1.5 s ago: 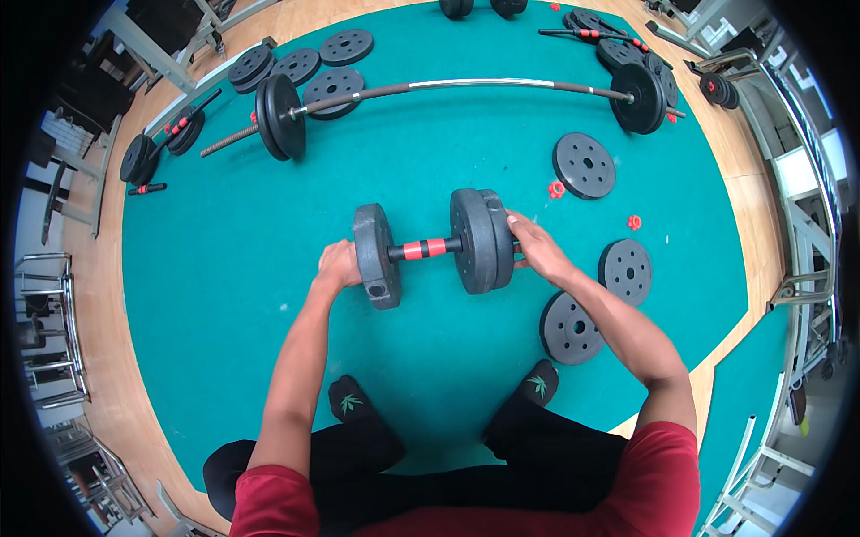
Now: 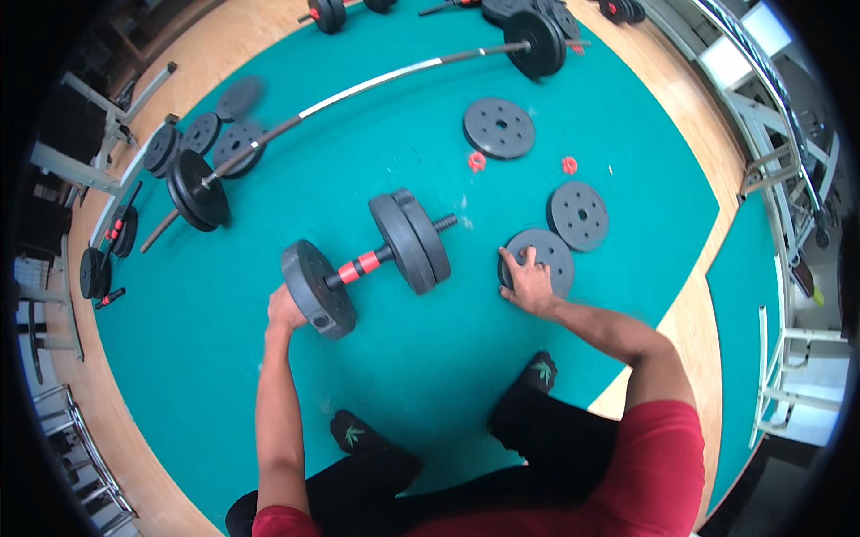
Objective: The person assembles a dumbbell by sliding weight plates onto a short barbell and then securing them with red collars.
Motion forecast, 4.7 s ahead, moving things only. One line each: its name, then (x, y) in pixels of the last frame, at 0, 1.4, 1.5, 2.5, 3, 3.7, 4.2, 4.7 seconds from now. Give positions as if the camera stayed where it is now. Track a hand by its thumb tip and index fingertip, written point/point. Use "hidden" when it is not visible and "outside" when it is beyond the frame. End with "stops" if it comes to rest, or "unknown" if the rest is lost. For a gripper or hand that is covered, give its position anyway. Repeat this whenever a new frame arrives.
dumbbell with red handle: (360, 267) (357, 269) (357, 269) (371, 265) (380, 255) (370, 262) (374, 266) (367, 271)
gray weight plate: (536, 266) (396, 162) (371, 166) (215, 295) (269, 317) (303, 302) stops
red screw collar: (477, 161) (477, 161) (477, 161) (477, 161) (477, 161) (477, 161) (477, 161) (396, 209)
left hand: (319, 300)/(307, 283) (287, 254)/(279, 234) (294, 237)/(282, 218) (217, 282)/(198, 291) (271, 305)/(257, 318) (307, 317)/(302, 295) (312, 316)/(304, 300) (315, 315)/(304, 303)
right hand: (505, 288)/(504, 249) (388, 158)/(405, 135) (372, 166)/(382, 139) (447, 244)/(441, 229) (438, 230)/(447, 224) (438, 231)/(441, 226) (451, 182)/(442, 161) (461, 153)/(455, 141)

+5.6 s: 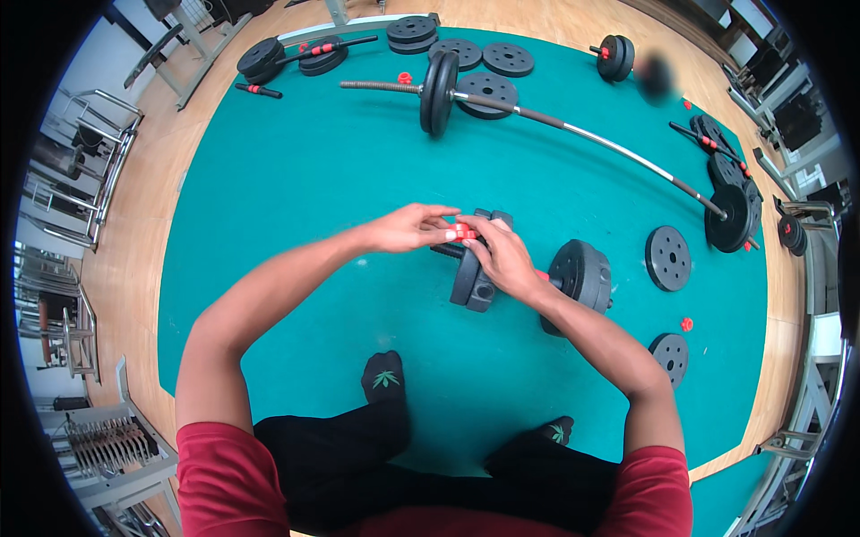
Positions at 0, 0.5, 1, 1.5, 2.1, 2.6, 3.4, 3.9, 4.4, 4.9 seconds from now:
gray weight plate: (465, 273) (470, 256) stops
red screw collar: (464, 234) (411, 216) (432, 243) (435, 244) (436, 246) (442, 243) stops
left hand: (456, 237)/(463, 218) (421, 212)/(420, 212) (437, 236)/(432, 237) (435, 235)/(434, 240) (432, 232)/(431, 239) (431, 246)/(432, 242) (428, 196)/(429, 220) (443, 200)/(441, 232) (443, 191)/(440, 221) (450, 205)/(444, 234)
right hand: (470, 243)/(465, 216) (520, 272)/(520, 232) (511, 279)/(519, 266) (511, 278)/(517, 265) (517, 281)/(515, 265) stops

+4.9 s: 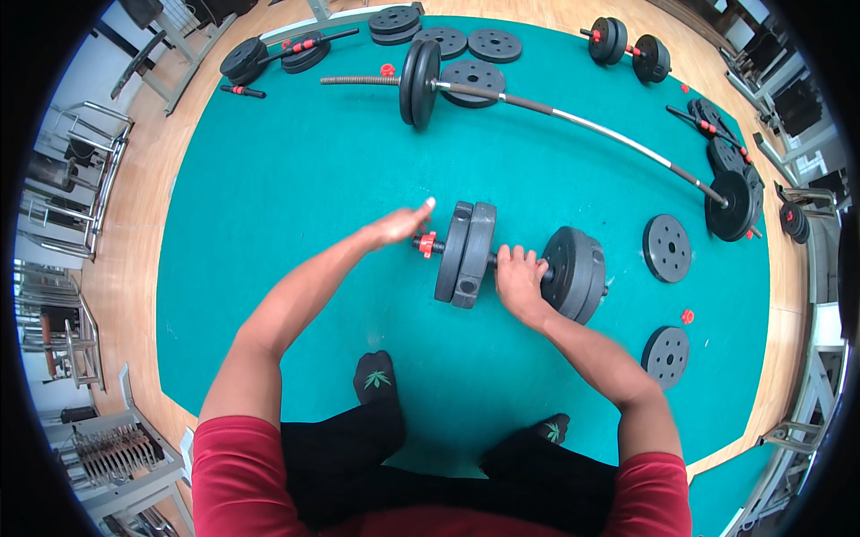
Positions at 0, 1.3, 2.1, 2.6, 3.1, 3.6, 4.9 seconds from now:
left hand: (432, 200)/(428, 229) (431, 259)/(442, 232) (439, 199)/(434, 238) (443, 221)/(438, 237) (438, 252)/(439, 249) (431, 254)/(436, 241) (435, 261)/(447, 242)

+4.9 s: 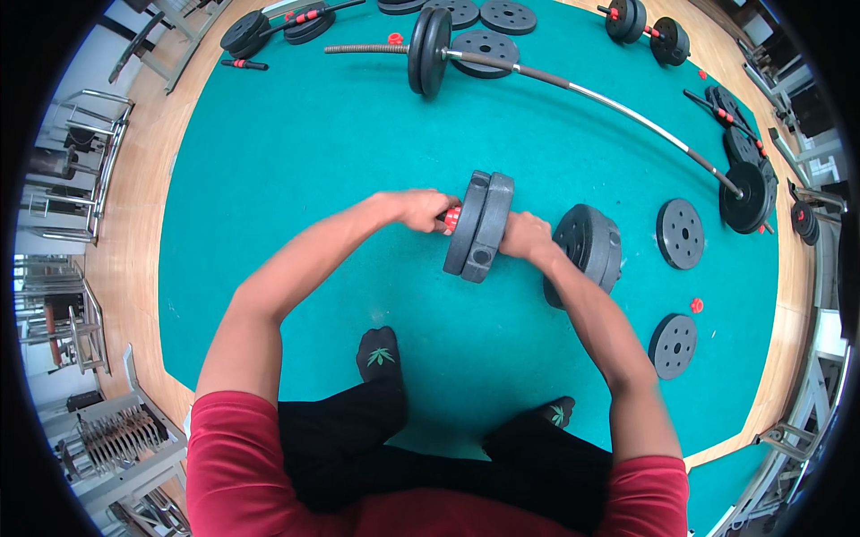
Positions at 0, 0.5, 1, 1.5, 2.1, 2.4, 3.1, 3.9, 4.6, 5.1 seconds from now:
dumbbell with red handle: (529, 239) (528, 246) (528, 244) (525, 241) (515, 245) (515, 247) (518, 244) (517, 243) (498, 233) (496, 225)
gray weight plate: (465, 223) (463, 225) (463, 228) (453, 223) (440, 216) (440, 224) (445, 223) (445, 219) (418, 220) (413, 220)
red screw collar: (696, 305) (696, 305) (696, 305) (696, 305) hidden hidden (614, 279) (610, 276) (619, 257) (619, 242)
left hand: (444, 235)/(457, 216) (447, 232)/(447, 230) (447, 236)/(451, 223) (437, 218)/(446, 204) (511, 274)/(524, 234) (529, 259)/(525, 249) (533, 256)/(529, 248) (532, 253)/(530, 246) (525, 241)/(512, 233) (520, 234)/(509, 228)
right hand: (506, 237)/(508, 233) (506, 235)/(509, 237) (503, 241)/(506, 238) (512, 237)/(515, 209) (674, 293)/(687, 280) (687, 309)/(697, 302) (619, 279)/(613, 266) (615, 274)/(611, 261) (620, 270)/(619, 245) (631, 236)/(615, 240)

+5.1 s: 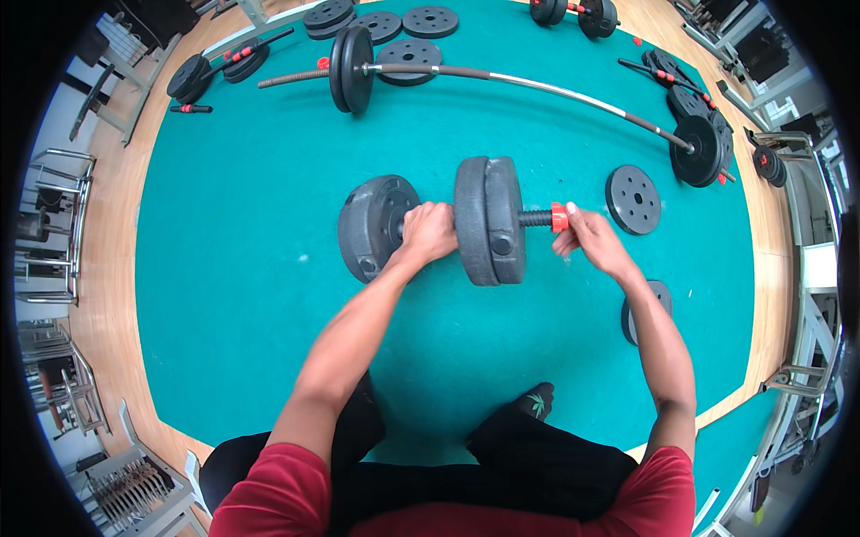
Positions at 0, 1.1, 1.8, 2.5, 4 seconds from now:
dumbbell with red handle: (433, 226) (455, 240) (455, 238) (455, 235) (445, 237)
gray weight plate: (352, 235) (380, 230) stops
red screw collar: (559, 217) (559, 254) (555, 247) hidden hidden
left hand: (458, 229)/(446, 227) (471, 248)/(469, 243) (472, 246)/(471, 235) (536, 261)/(538, 248) (452, 239)/(449, 239)
right hand: (567, 208)/(553, 216) (593, 227)/(568, 232) (551, 260)/(547, 238) (541, 253)/(546, 249) (518, 258)/(517, 231)

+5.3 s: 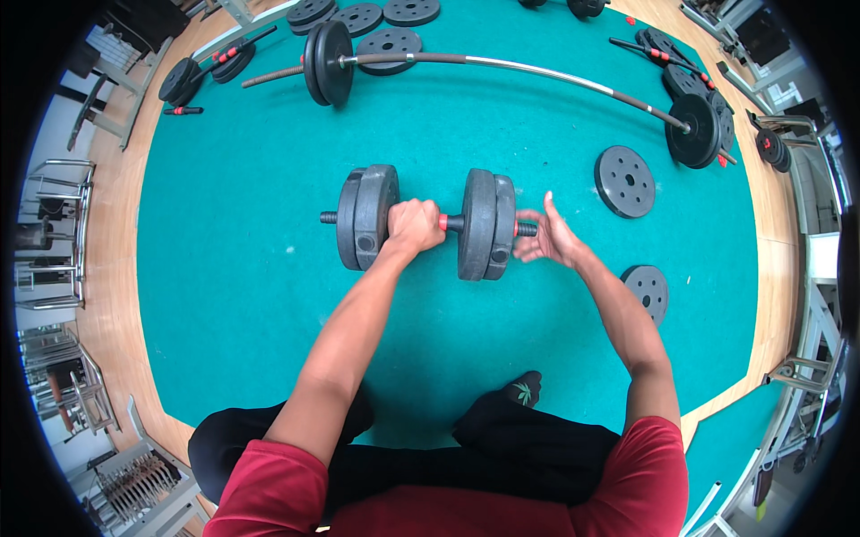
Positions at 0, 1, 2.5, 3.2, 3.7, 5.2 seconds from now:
dumbbell with red handle: (423, 222) (426, 219) (429, 210) (426, 205) (428, 206) (446, 239)
gray weight plate: (348, 219) (353, 216) (354, 210) (353, 206) (354, 206) (384, 237)
left hand: (430, 225)/(427, 224) (434, 225)/(431, 222) (435, 219)/(431, 213) (434, 213)/(431, 210) (433, 210)/(432, 209) (355, 283)/(388, 242)
right hand: (549, 192)/(510, 218) (512, 247)/(511, 237) (514, 222)/(515, 208) (509, 221)/(513, 211) (502, 232)/(496, 209) (419, 257)/(431, 247)

